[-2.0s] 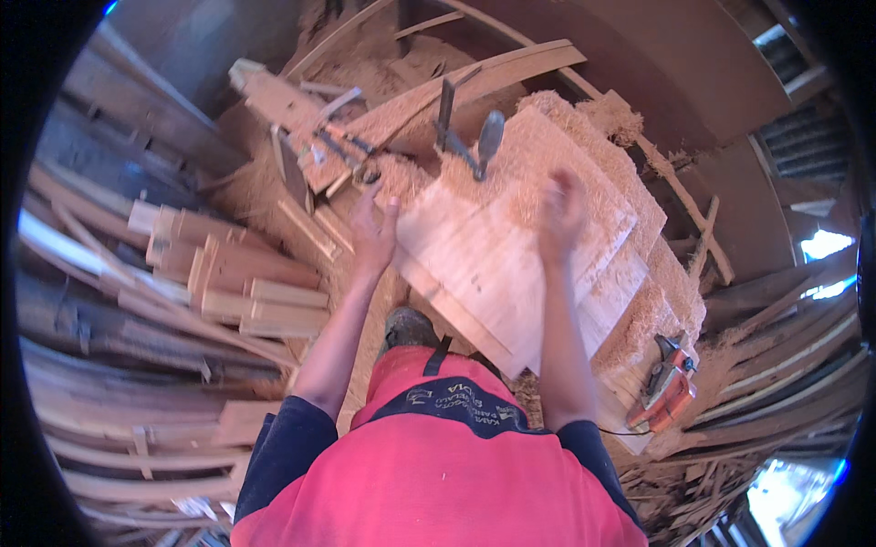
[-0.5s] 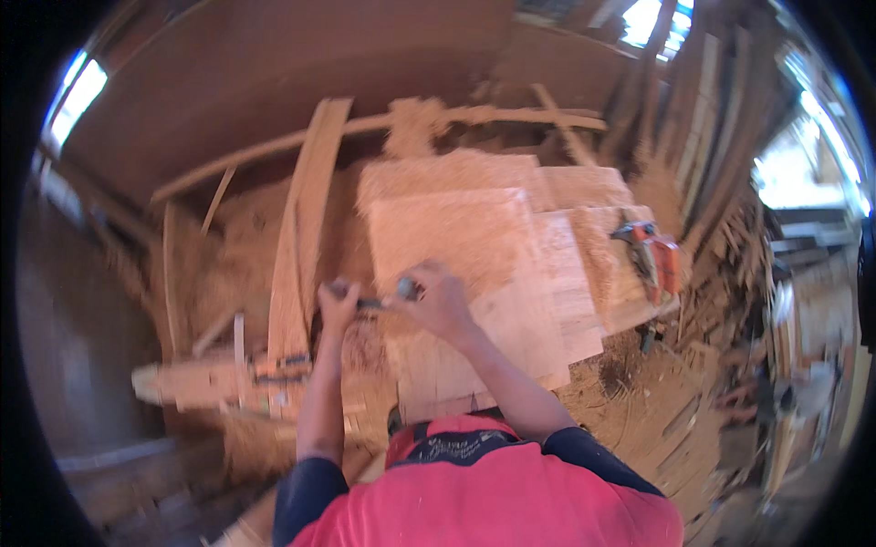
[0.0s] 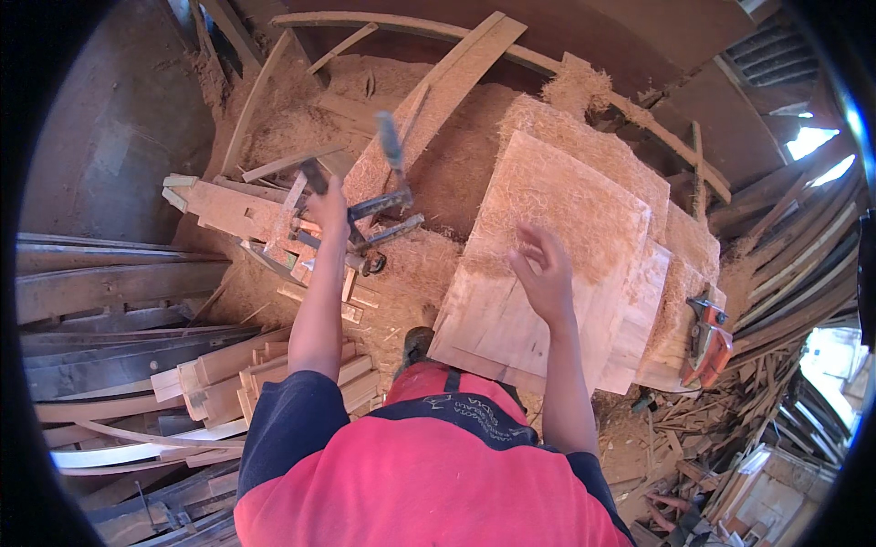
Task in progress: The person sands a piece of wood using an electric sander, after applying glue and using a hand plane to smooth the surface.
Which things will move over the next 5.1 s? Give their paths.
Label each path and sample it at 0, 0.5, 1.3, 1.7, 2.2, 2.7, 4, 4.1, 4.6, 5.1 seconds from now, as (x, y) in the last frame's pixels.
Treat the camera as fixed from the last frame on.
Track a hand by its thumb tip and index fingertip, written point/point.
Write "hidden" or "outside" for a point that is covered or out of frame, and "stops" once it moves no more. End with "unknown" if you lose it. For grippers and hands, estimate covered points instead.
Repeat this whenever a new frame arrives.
metal F-clamp with blue-grey handle: (372, 205) (401, 236) (404, 260) stops
wide pale wooden panel: (543, 267) (543, 267) (543, 267) (542, 275) (501, 269) (634, 351) (457, 355) (474, 354) (526, 308) (557, 319)
left hand: (343, 175)/(341, 184) (364, 231)/(366, 238) (394, 279)/(388, 278) (432, 336)/(427, 333) (394, 407)/(375, 392) (650, 461)/(672, 451) (391, 422)/(390, 427) (436, 428)/(432, 431) (559, 402)/(549, 394) (405, 344)/(413, 331)
right hand: (512, 251)/(521, 226) (585, 330)/(589, 321) (617, 379)/(621, 373) (582, 387)/(594, 373) (520, 387)/(529, 358) (663, 456)/(655, 432) (551, 384)/(561, 369) (576, 380)/(592, 366) (573, 399)/(570, 399) (611, 406)/(606, 403)

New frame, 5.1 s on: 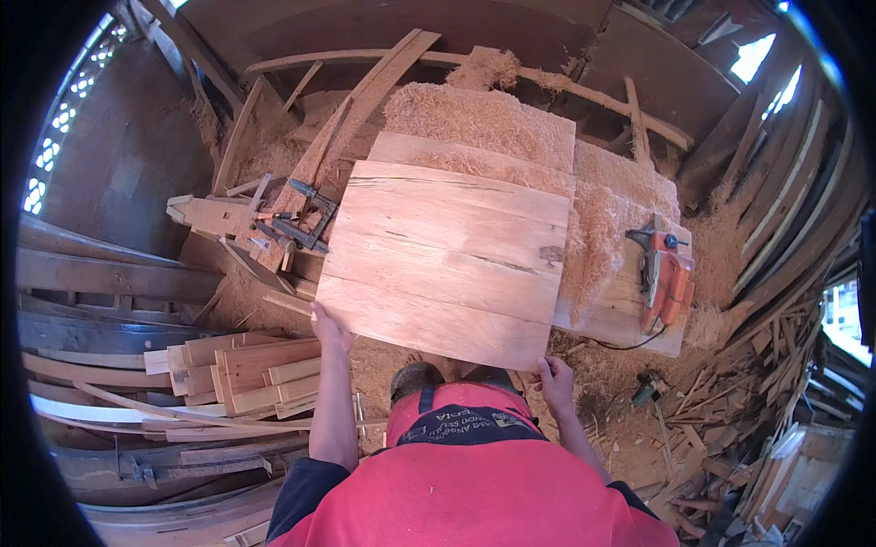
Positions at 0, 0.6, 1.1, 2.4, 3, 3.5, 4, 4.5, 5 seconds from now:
metal F-clamp with blue-grey handle: (312, 219) (312, 219) (312, 219) (309, 195) (297, 196) (316, 192) (331, 181) (327, 175) (327, 172)
wide pale wooden panel: (446, 260) (447, 237) (456, 233) (449, 235) stops
left hand: (313, 300)/(327, 294) (326, 275)/(328, 269) (341, 280)/(342, 276) (303, 195)/(304, 209) (296, 191)/(290, 201) (323, 179)/(317, 188) (337, 169)/(321, 174) stops
right hand: (541, 358)/(538, 358) (553, 329)/(547, 330) (566, 335)/(569, 331) (418, 206)/(426, 195) (321, 179)/(323, 160) (333, 183)/(327, 168) (350, 180)/(347, 163) (336, 179)/(346, 153) (335, 169)/(357, 154)

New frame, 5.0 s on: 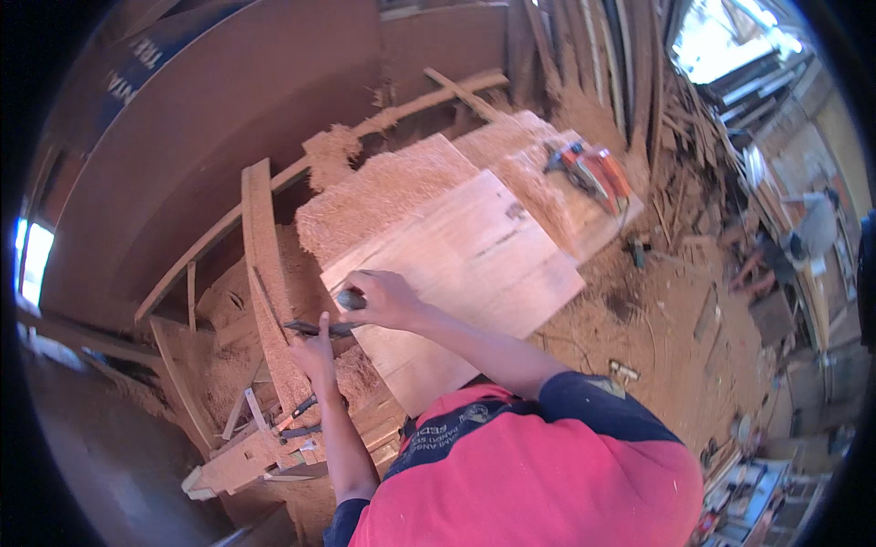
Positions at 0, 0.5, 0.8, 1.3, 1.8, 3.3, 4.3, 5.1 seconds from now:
orange electric planer: (593, 174) (593, 174) (593, 174) (593, 174) (593, 174) (593, 174) (597, 172) (645, 270)
left hand: (324, 314)/(309, 337) (323, 317)/(307, 339) (328, 314)/(315, 332) (323, 317)/(313, 333) (324, 315)/(313, 330) (355, 277)/(356, 297) (315, 311)/(321, 323) (658, 281)/(650, 252)
right hand: (348, 315)/(350, 287) (403, 277)/(413, 238) (569, 274)/(575, 275) (569, 279)/(574, 271) (520, 270)/(531, 253) (466, 255)/(468, 235) (601, 171)/(601, 170) (661, 236)/(647, 253)

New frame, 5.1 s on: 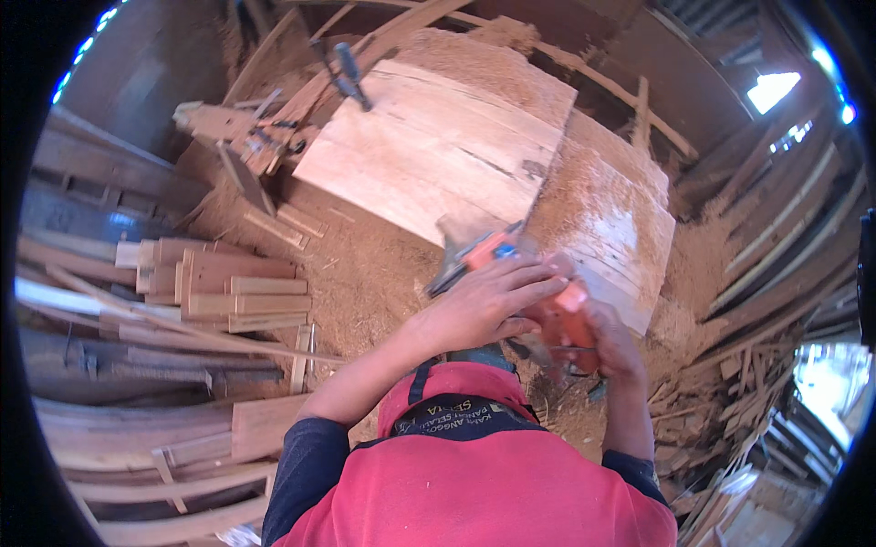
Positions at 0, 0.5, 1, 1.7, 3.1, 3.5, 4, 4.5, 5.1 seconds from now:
orange electric planer: (534, 294) (475, 307) (521, 285) (496, 275) (332, 195) (284, 174) (454, 260) (490, 276) (328, 196)
left hand: (533, 325)/(555, 277) (479, 338)/(486, 298) (485, 289)/(446, 288) (460, 280)/(423, 279) (304, 203)/(290, 210) (253, 185)/(256, 191) (411, 264)/(385, 266) (453, 278)/(417, 276) (298, 203)/(286, 210)
right hand: (593, 298)/(566, 302) (500, 350)/(503, 318) (555, 311)/(555, 297) (532, 304)/(532, 293) (338, 208)/(342, 193) (278, 180)/(290, 174) (475, 290)/(476, 265) (518, 303)/(519, 285) (334, 205)/(341, 191)

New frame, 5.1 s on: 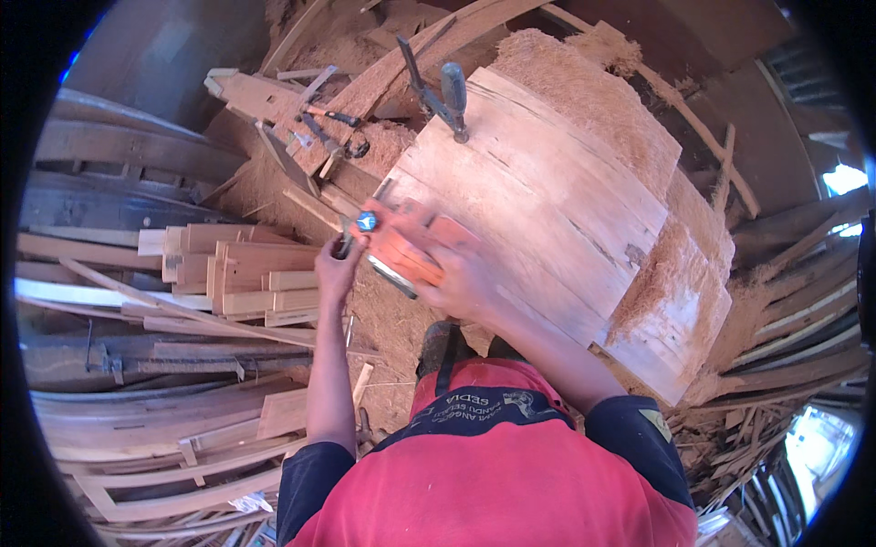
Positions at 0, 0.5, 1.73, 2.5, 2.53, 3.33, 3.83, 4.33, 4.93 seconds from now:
orange electric planer: (407, 246) (406, 246) (399, 242) (594, 377) (596, 379) (405, 245) (396, 243) (591, 378) (467, 294)
left hand: (364, 240)/(345, 237) (358, 240)/(346, 236) (354, 237)/(334, 235) (558, 379)/(517, 362) (559, 379)/(518, 361) (365, 241)/(335, 238) (353, 238)/(337, 236) (555, 379)/(516, 357) (429, 289)/(395, 276)
right hand: (422, 279)/(430, 258) (421, 286)/(425, 257) (409, 275)/(417, 252) (611, 415)/(617, 391) (611, 416)/(618, 392) (417, 280)/(425, 257) (412, 283)/(422, 258) (608, 416)/(616, 394) (493, 338)/(495, 311)

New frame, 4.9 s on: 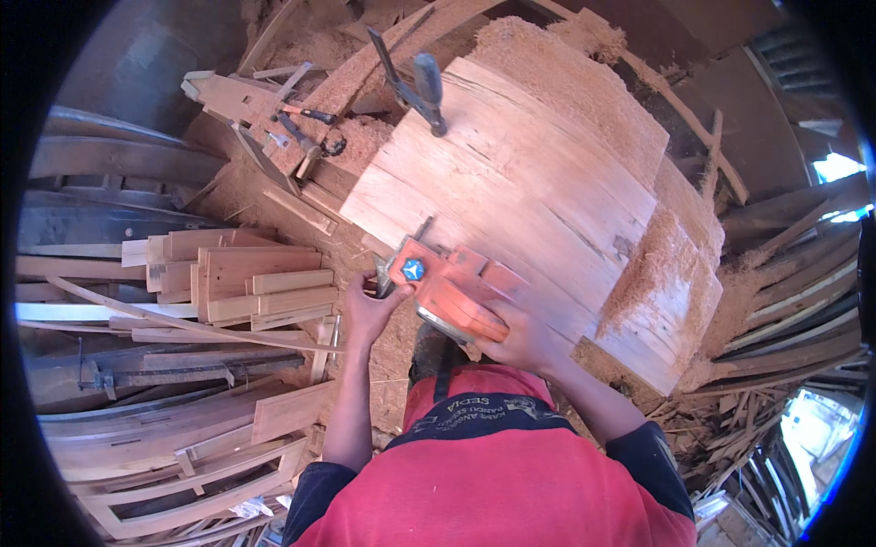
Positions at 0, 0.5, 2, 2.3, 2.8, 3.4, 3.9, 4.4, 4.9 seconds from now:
orange electric planer: (452, 294) (328, 204) (402, 258) (316, 205) (531, 339) (524, 337) (400, 251) (396, 243) (500, 310)
left hand: (412, 290)/(378, 277) (286, 211)/(277, 209) (354, 251)/(335, 244) (281, 210)/(273, 209) (478, 331)/(448, 318) (486, 334)/(446, 315) (359, 250)/(333, 241) (356, 239)/(334, 229) (464, 309)/(414, 289)
right hand: (480, 339)/(481, 311) (331, 240)/(345, 226) (418, 299)/(425, 277) (325, 239)/(341, 222) (553, 384)/(560, 359) (552, 382)/(556, 360) (416, 289)/(422, 271) (408, 280)/(412, 250) (532, 347)/(534, 334)

